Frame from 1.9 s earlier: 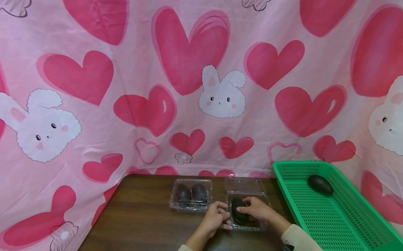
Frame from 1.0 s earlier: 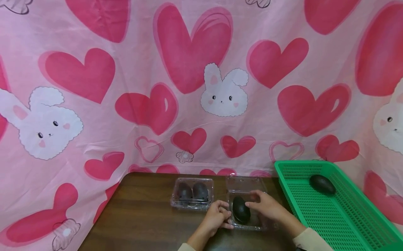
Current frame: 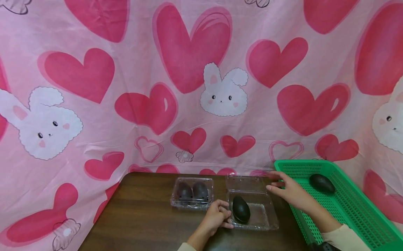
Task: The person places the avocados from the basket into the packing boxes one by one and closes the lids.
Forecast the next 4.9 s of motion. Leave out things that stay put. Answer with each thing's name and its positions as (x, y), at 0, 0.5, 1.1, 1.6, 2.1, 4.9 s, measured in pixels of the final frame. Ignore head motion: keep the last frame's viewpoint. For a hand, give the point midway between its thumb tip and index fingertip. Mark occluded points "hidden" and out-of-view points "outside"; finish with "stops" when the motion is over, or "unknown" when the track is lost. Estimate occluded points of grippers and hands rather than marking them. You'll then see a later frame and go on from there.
right hand: (269, 181) (281, 175) (292, 174) (303, 171) (316, 172) (321, 188)

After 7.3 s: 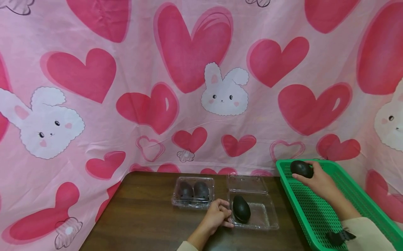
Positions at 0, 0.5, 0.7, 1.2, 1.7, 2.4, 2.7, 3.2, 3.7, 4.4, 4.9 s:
dark avocado: (302, 169) (291, 170) (285, 172) (272, 181) (264, 190) (256, 200) (255, 202) (254, 205) (255, 208) stops
right hand: (304, 169) (291, 170) (286, 173) (271, 183) (263, 193) (256, 200) (255, 203) (255, 206) (255, 205) (262, 187) (265, 181)

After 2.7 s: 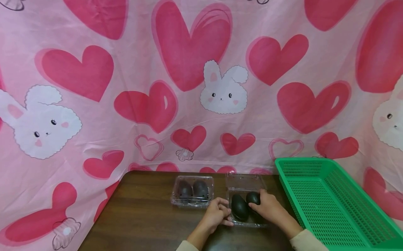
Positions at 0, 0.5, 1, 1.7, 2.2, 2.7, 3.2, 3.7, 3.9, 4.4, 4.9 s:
right hand: (255, 201) (254, 204) (254, 203) (261, 185) (264, 179) (261, 176) (261, 183) (265, 186) (264, 183) (265, 174) (265, 165)

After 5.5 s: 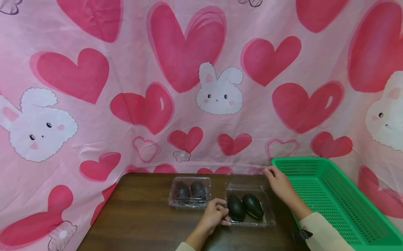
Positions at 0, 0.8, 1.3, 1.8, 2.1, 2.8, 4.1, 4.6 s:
dark avocado: (236, 208) (236, 208) (236, 208) (236, 208) (236, 208) (236, 206) (232, 197) (232, 195)
dark avocado: (253, 206) (253, 206) (253, 206) (253, 206) (253, 206) (253, 205) (249, 196) (249, 195)
clear plastic clamshell box: (247, 203) (247, 206) (246, 207) (247, 207) (248, 207) (248, 207) (244, 197) (244, 195)
left hand: (229, 210) (229, 210) (226, 208) (227, 209) (228, 212) (228, 213) (225, 202) (224, 201)
right hand: (265, 172) (269, 200) (271, 210) (272, 213) (274, 212) (273, 214) (268, 206) (267, 203)

